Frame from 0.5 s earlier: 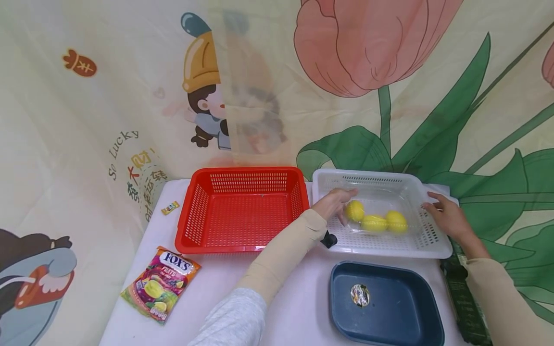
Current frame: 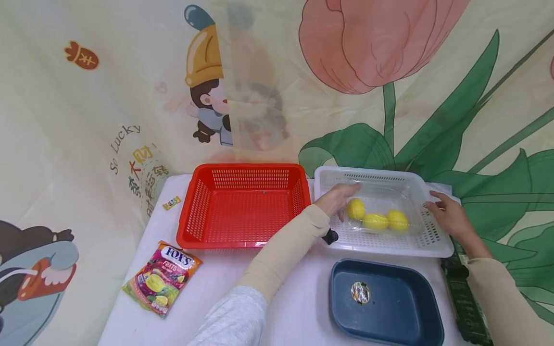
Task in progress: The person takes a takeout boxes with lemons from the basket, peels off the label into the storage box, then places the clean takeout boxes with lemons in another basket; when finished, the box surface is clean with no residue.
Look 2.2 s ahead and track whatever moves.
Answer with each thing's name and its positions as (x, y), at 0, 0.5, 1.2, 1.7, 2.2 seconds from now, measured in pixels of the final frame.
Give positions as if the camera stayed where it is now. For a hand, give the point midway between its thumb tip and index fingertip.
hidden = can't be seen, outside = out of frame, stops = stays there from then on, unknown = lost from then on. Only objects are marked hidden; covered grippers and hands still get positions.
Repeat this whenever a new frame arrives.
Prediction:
left hand: (354, 187) (357, 172) (337, 137) (276, 154) unknown

